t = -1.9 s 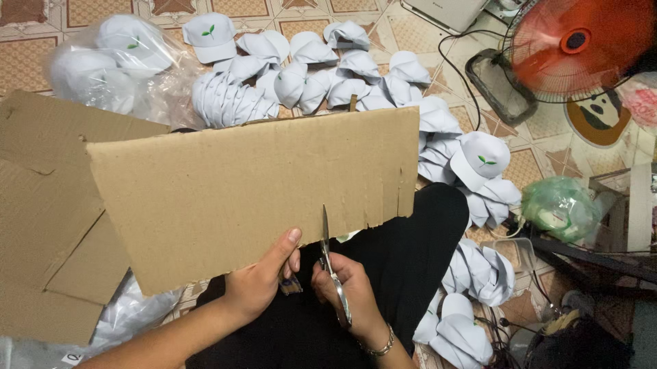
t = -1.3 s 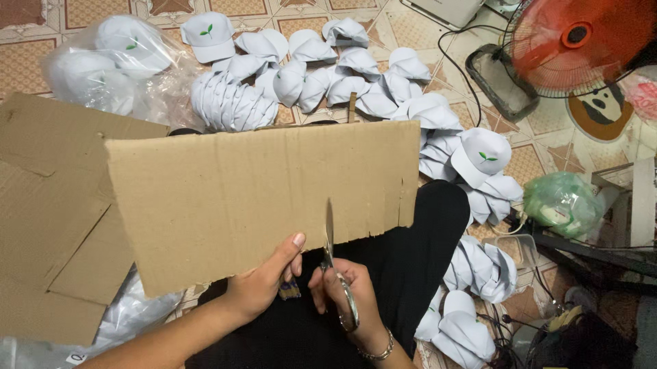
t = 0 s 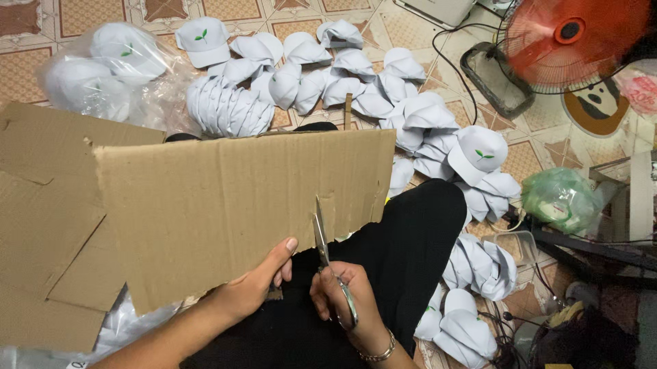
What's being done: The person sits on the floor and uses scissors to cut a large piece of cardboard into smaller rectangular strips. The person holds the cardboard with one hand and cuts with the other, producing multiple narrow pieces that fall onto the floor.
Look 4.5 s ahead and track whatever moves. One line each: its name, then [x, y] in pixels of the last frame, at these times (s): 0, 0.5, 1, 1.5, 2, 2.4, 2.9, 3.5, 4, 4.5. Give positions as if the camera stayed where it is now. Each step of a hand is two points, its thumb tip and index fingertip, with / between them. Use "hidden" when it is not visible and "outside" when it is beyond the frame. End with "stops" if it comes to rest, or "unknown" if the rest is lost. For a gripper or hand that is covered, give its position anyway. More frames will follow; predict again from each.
rectangular cardboard piece with slits: [246, 210] [252, 232] [266, 214] [309, 196] [301, 192] [249, 163] [278, 182] [280, 187] [298, 204] [294, 201]
metal scissors: [327, 261] [328, 258] [328, 257] [348, 247] [336, 252] [321, 273] [322, 259] [322, 260] [327, 263] [327, 261]
left hand: [293, 239]/[284, 276] [298, 259]/[302, 278] [295, 250]/[290, 286] [283, 235]/[282, 263] [268, 229]/[276, 239] [235, 208]/[250, 211] [267, 227]/[287, 250] [272, 230]/[281, 256] [285, 241]/[280, 279] [281, 239]/[289, 268]
right hand: [322, 267]/[314, 292] [326, 260]/[305, 276] [312, 261]/[313, 285] [335, 251]/[329, 270] [333, 275]/[317, 255] [322, 297]/[306, 288] [313, 277]/[303, 264] [308, 272]/[310, 285] [326, 267]/[307, 280] [314, 270]/[312, 292]

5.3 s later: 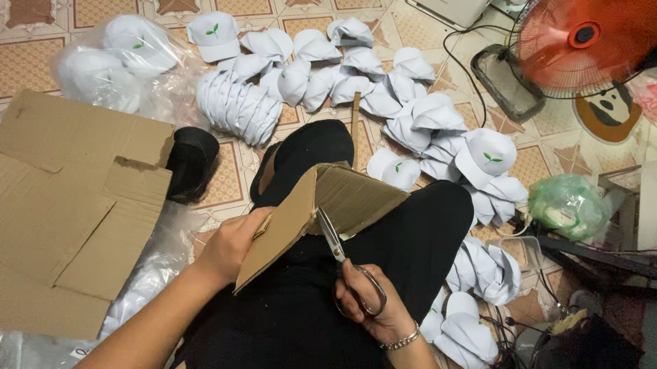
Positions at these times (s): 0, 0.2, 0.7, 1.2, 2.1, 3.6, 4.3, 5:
rectangular cardboard piece with slits: [320, 210] [283, 172] [305, 169] [307, 178] [307, 181] [340, 193] [320, 173] [315, 172]
metal scissors: [342, 258] [333, 268] [324, 256] [321, 256] [323, 255] [341, 249] [323, 261] [321, 260]
left hand: [277, 239]/[275, 213] [266, 201]/[271, 236] [288, 207]/[303, 231] [289, 214]/[295, 249] [293, 216]/[302, 246] [274, 235]/[275, 220] [268, 220]/[271, 201] [265, 222]/[265, 199]
right hand: [347, 259]/[342, 293] [337, 275]/[325, 301] [310, 263]/[308, 264] [311, 267]/[302, 255] [307, 263]/[306, 278] [326, 256]/[330, 276] [314, 269]/[308, 275] [307, 271]/[314, 292]

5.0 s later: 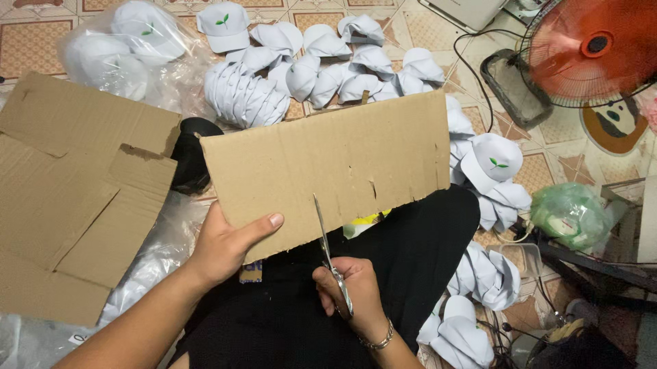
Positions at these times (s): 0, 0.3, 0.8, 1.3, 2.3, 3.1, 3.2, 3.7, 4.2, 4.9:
rectangular cardboard piece with slits: [328, 170] [333, 178] [347, 195] [351, 204] [325, 151] [339, 156] [344, 164] [343, 168] [342, 171] [359, 199]
metal scissors: [328, 258] [330, 259] [340, 263] [335, 262] [323, 271] stops
left hand: [276, 218]/[277, 195] [282, 224]/[282, 202] [292, 235]/[291, 218] [295, 245]/[297, 229] [267, 194]/[268, 180] [278, 207]/[285, 197] [283, 212]/[289, 200] [287, 215]/[293, 204] [286, 216]/[291, 202] [298, 233]/[299, 220]
right hand: [314, 269]/[320, 290] [320, 267]/[318, 286] [342, 263]/[315, 278] [323, 267]/[318, 283] [314, 288]/[314, 291] [317, 281]/[307, 281] [316, 281]/[308, 279] [312, 280]/[311, 281] [304, 279]/[311, 292] [322, 276]/[311, 293]

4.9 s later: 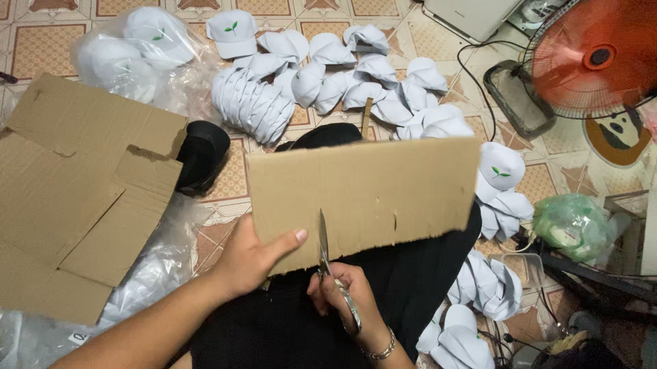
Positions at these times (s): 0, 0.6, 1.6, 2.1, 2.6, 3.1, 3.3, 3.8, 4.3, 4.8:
rectangular cardboard piece with slits: [362, 202] [362, 205] [324, 129] [372, 162] [378, 166] [383, 179] [376, 184] [386, 183] [375, 183] [387, 204]
left hand: [302, 233]/[304, 221] [304, 239]/[305, 224] [270, 188]/[276, 184] [306, 209]/[311, 200] [306, 207]/[311, 195] [312, 214]/[316, 199] [315, 216]/[320, 206] [314, 213]/[321, 211] [309, 213]/[310, 204] [318, 233]/[316, 241]
right hand: [324, 277]/[312, 294] [314, 274]/[316, 296] [318, 289]/[321, 294] [317, 267]/[314, 277] [310, 267]/[316, 287] [314, 268]/[313, 286] [319, 263]/[317, 288] [312, 267]/[312, 287] [332, 264]/[316, 297] [323, 258]/[301, 279]

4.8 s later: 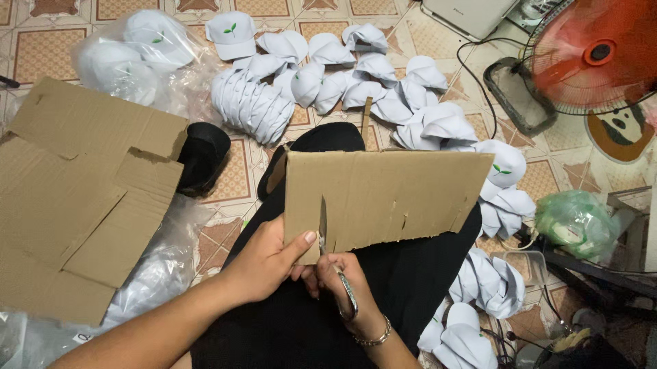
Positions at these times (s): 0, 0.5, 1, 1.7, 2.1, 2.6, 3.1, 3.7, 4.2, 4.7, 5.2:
rectangular cardboard piece with slits: [383, 202] [378, 203] [384, 199] [370, 162] [362, 161] [366, 176] [359, 181] [350, 170] [332, 183] [317, 23] [506, 10]
metal scissors: [327, 256] [325, 260] [331, 253] [319, 261] [316, 260] [320, 263] [318, 263] [315, 265] [328, 284] [458, 208] [602, 80]
left hand: [314, 232]/[313, 240] [313, 233]/[317, 236] [303, 216]/[301, 211] [293, 202]/[284, 198] [293, 202]/[280, 194] [301, 212]/[287, 207] [301, 212]/[289, 212] [293, 219]/[277, 208] [279, 207]/[284, 200] [310, 85]/[304, 76] [398, 51]/[400, 60]
right hand: [320, 257]/[300, 278] [310, 262]/[300, 282] [321, 261]/[319, 280] [308, 269]/[305, 278] [298, 271]/[309, 291] [307, 268]/[306, 287] [303, 267]/[309, 293] [299, 271]/[309, 292] [317, 304]/[343, 310] [423, 208]/[427, 197] [566, 73]/[574, 75]

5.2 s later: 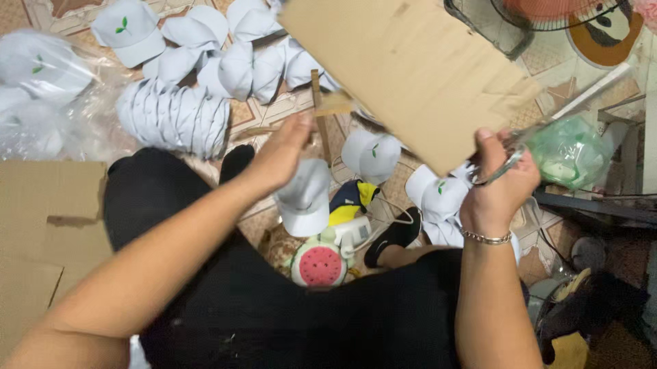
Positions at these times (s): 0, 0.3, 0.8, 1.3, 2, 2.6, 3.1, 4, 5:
rectangular cardboard piece with slits: [411, 67] [415, 67] [264, 86] [224, 113] [267, 108] [258, 106] [262, 105] [284, 109] [258, 94]
metal scissors: [524, 141] [501, 130] [388, 153] [377, 175] [362, 172] [354, 167] [356, 171] [351, 181] [361, 175]
left hand: [304, 119]/[313, 121] [298, 140]/[263, 106] [308, 148]/[310, 140] [299, 145]/[295, 132] [330, 142]/[325, 134] [327, 138]/[320, 132] [330, 141]/[327, 137] [327, 142]/[328, 145] [336, 151]/[333, 152]
right hand: [486, 134]/[495, 135] [460, 131]/[469, 132] [372, 158]/[372, 154] [365, 179]/[364, 176] [356, 180]/[348, 188] [352, 170]/[340, 183] [345, 175]/[344, 194] [336, 183]/[336, 192] [369, 172]/[348, 198]

